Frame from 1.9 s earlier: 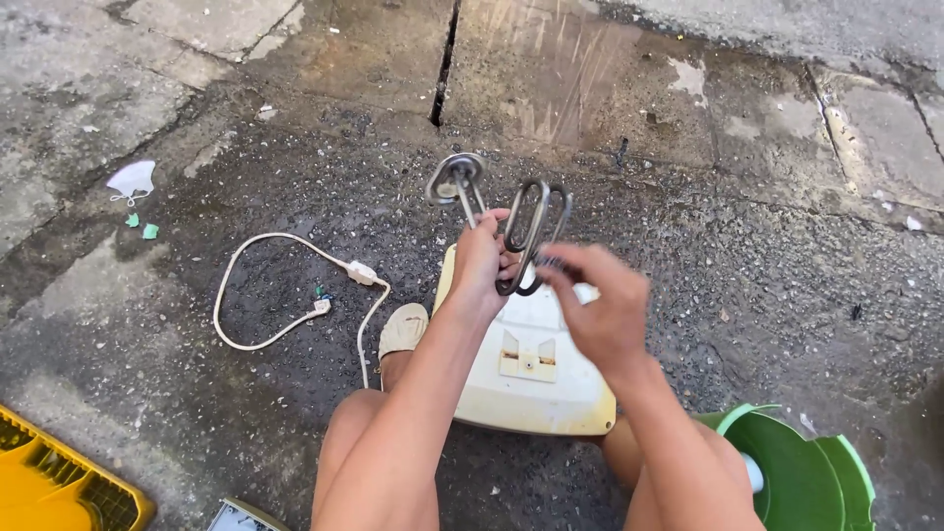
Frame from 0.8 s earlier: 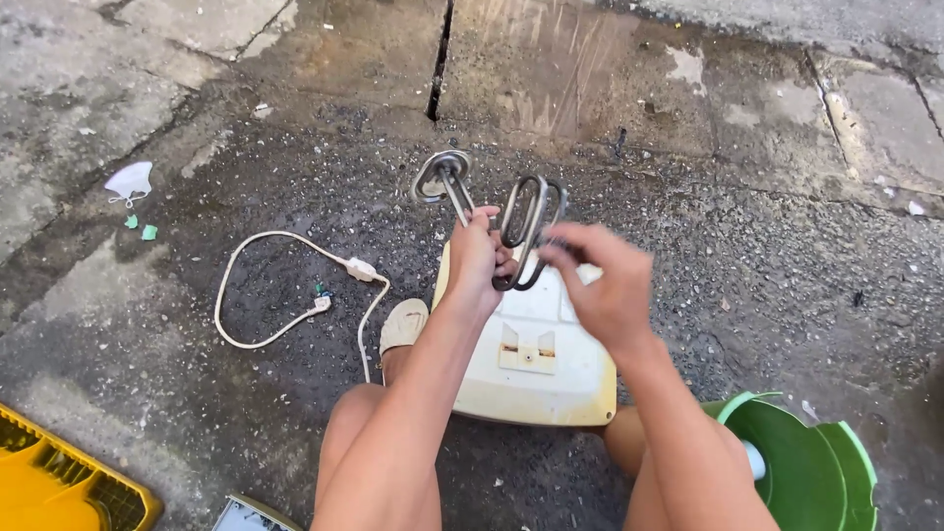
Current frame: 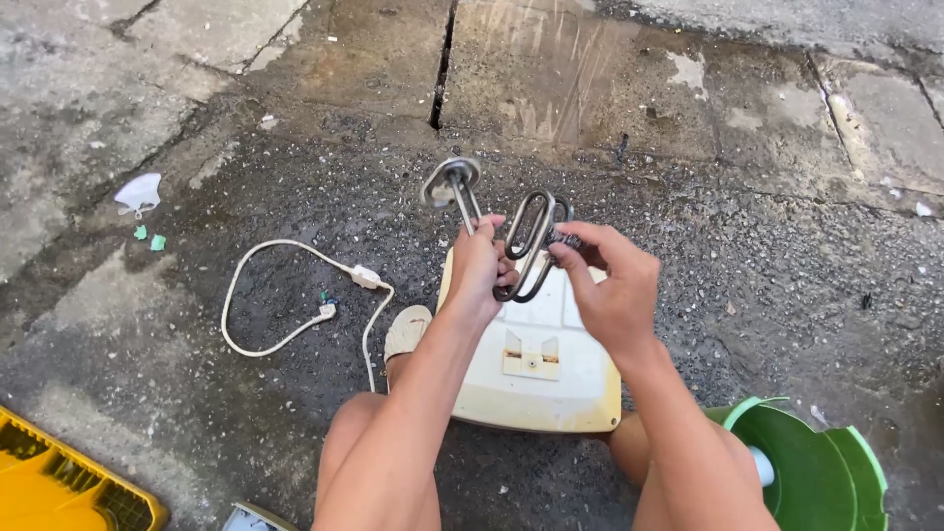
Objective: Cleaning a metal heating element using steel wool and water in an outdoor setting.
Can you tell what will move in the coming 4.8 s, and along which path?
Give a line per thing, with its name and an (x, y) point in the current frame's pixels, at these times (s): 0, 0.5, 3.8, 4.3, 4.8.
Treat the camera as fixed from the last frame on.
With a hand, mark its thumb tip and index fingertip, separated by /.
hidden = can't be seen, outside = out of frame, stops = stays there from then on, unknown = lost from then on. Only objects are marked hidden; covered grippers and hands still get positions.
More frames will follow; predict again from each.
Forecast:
metal heating element: (513, 243) (512, 241) (570, 259) (563, 262) (543, 264)
steel wool ball: (568, 240) (567, 233) (599, 244) (592, 246) (588, 254)
left hand: (479, 222)/(495, 219) (480, 220)/(495, 215) (115, 223)/outside (374, 259)/(343, 216) (535, 243)/(503, 260)
right hand: (550, 251)/(551, 237) (550, 245)/(552, 231) (595, 244)/(592, 230) (583, 250)/(579, 235) (581, 255)/(571, 241)

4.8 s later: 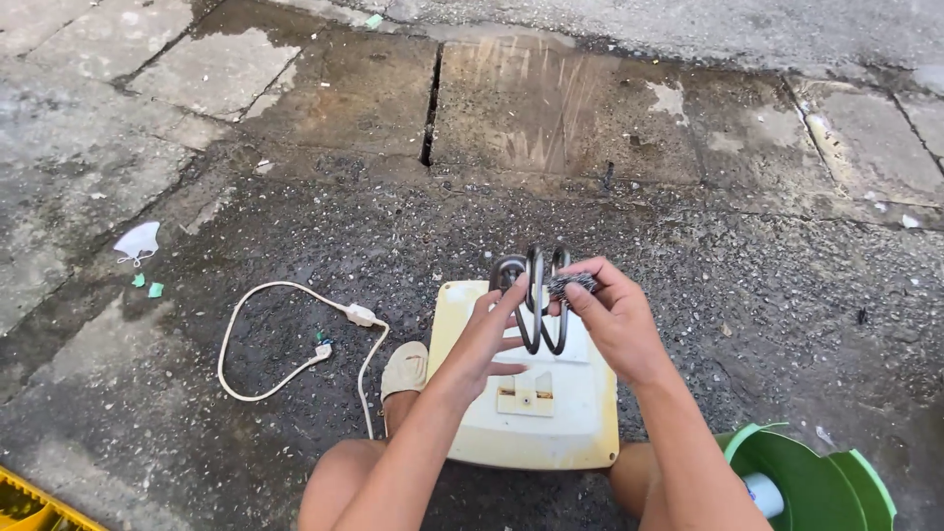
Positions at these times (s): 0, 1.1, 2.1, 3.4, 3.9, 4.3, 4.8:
metal heating element: (534, 295) (485, 270) (482, 267) (504, 272) (503, 271) (502, 268) (500, 278)
steel wool ball: (575, 283) (525, 303) (524, 304) (559, 254) (556, 263) (548, 270) (556, 255)
left hand: (524, 275)/(497, 291) (439, 253)/(446, 242) (442, 253)/(452, 242) (453, 245)/(459, 260) (452, 244)/(459, 258) (455, 248)/(460, 257) (462, 264)/(472, 278)
right hand: (568, 285)/(559, 271) (517, 300)/(522, 282) (523, 288)/(524, 278) (544, 272)/(545, 258) (539, 279)/(540, 265) (546, 272)/(544, 258) (543, 267)/(542, 254)

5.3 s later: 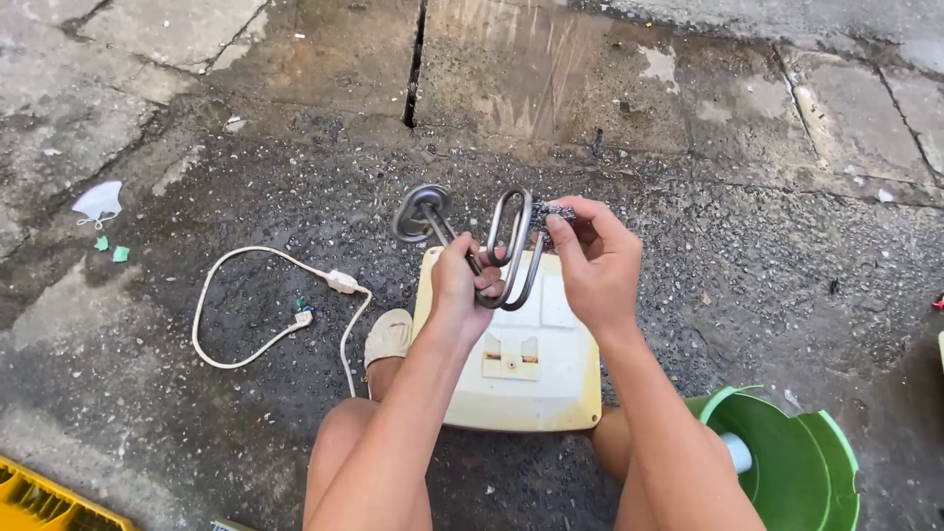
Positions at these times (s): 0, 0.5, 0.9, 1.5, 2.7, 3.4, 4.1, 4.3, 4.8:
metal heating element: (491, 248) (496, 246) (490, 234) (492, 236) (491, 240) (502, 244) (512, 235) stops
steel wool ball: (556, 215) (546, 219) (531, 262) (534, 246) (553, 212) (554, 215) (552, 216) (599, 203) (553, 223)
left hand: (456, 230)/(466, 245) (472, 236)/(478, 249) (486, 241)/(478, 252) (485, 239)/(484, 246) (458, 226)/(468, 240) (511, 248)/(506, 253) (552, 262)/(515, 195) (519, 250)/(493, 191) (510, 233)/(501, 189)
right hand: (541, 232)/(539, 222) (532, 240)/(532, 229) (521, 260)/(522, 247) (526, 252)/(527, 240) (538, 227)/(542, 217) (567, 217)/(564, 207) (565, 217)/(560, 203) (607, 205)/(600, 193) (558, 227)/(560, 206)

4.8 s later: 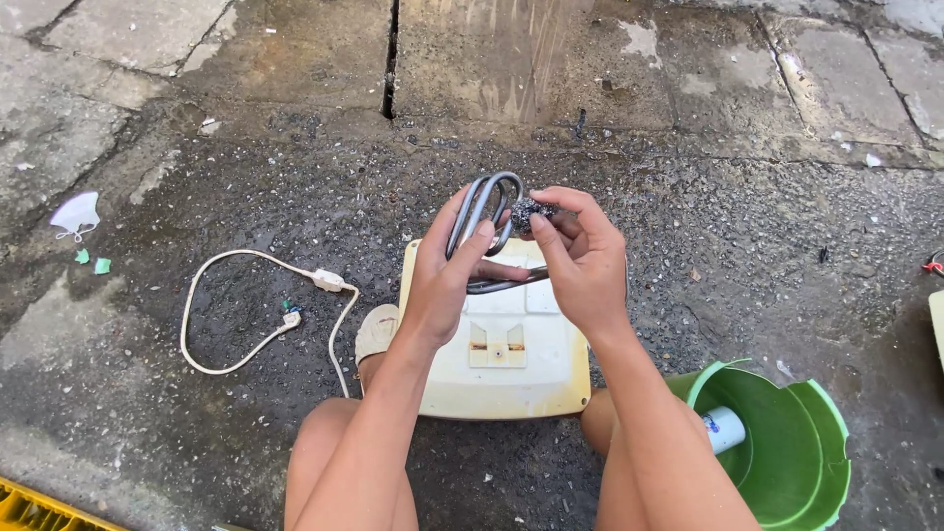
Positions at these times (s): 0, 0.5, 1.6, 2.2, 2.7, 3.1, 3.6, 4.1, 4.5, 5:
steel wool ball: (529, 214) (511, 219) (527, 221) (526, 237) (536, 225) (533, 232) (535, 224) (529, 238) (528, 242) (532, 253)
left hand: (485, 227)/(476, 182) (485, 228)/(470, 186) (479, 224)/(466, 194) (481, 237)/(466, 208) (483, 244)/(467, 207) (482, 248)/(464, 209) stops
right hand: (535, 218)/(535, 196) (511, 230)/(515, 199) (512, 216)/(514, 206) (508, 220)/(510, 218) (510, 218)/(511, 219) (509, 218)/(508, 216) (506, 221)/(507, 221) (501, 227)/(502, 227) (507, 227)/(508, 226) (508, 224)/(510, 226)

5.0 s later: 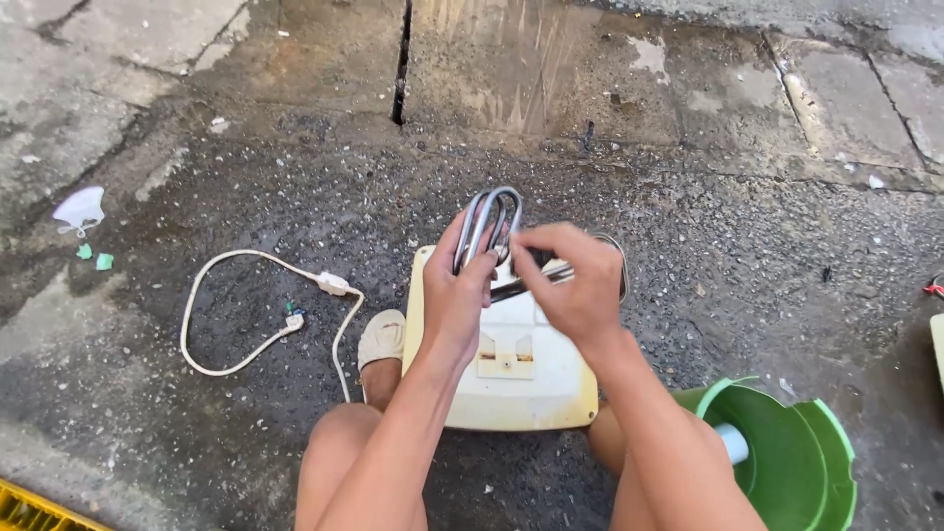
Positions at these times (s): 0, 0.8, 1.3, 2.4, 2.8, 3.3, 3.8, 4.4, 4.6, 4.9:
metal heating element: (501, 243) (502, 239) (515, 261) (512, 250) (512, 245) (511, 261) (492, 279) (451, 197) (427, 195) (378, 190)
steel wool ball: (537, 255) (541, 235) (582, 188) (576, 238) (563, 250) (580, 246) (569, 263) (516, 310) (518, 318) (541, 297)
left hand: (487, 254)/(470, 203) (486, 257)/(472, 205) (497, 263)/(485, 210) (496, 250)/(499, 206) (494, 251)/(497, 209) (497, 258)/(496, 220) (495, 231)/(464, 197) (476, 183)/(487, 196) (449, 173)/(460, 169) (382, 163)/(411, 156)
right hand: (514, 225)/(516, 228) (511, 233)/(513, 234) (570, 184)/(566, 175) (538, 221)/(531, 203) (507, 255)/(524, 206) (551, 229)/(536, 238) (566, 218)/(550, 231) (522, 256)/(500, 242) (513, 265)/(488, 250) (541, 272)/(534, 245)

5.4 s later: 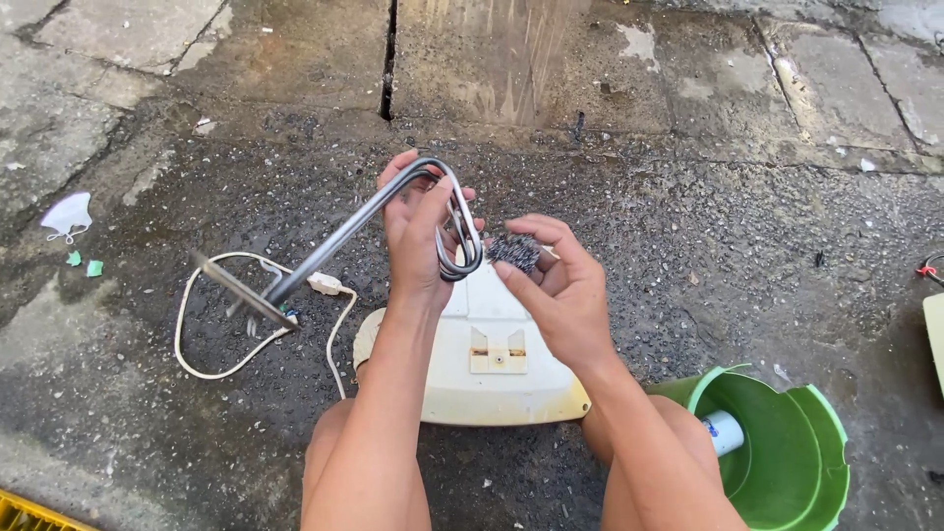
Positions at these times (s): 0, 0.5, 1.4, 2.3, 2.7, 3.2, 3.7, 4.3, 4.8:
metal heating element: (369, 211) (376, 224) (385, 245) (409, 259) (410, 261) (403, 258) (396, 258) (386, 262) (371, 265)
steel wool ball: (513, 254) (510, 249) (501, 254) (486, 270) (488, 268) (480, 276) (490, 265) (498, 249) (495, 251)
left hand: (444, 181)/(409, 159) (436, 168)/(405, 152) (414, 159)/(408, 160) (434, 165)/(423, 164) (438, 168)/(428, 171) (425, 163)/(418, 172) (418, 167)/(414, 174) (403, 171)/(405, 177) (392, 181)/(404, 191)
right hand: (503, 269)/(515, 226) (496, 254)/(492, 229) (489, 253)/(488, 238) (483, 266)/(476, 255) (483, 265)/(478, 256) (481, 264)/(478, 263) (480, 262)/(479, 257) (484, 252)/(485, 253) (491, 252)/(489, 254)

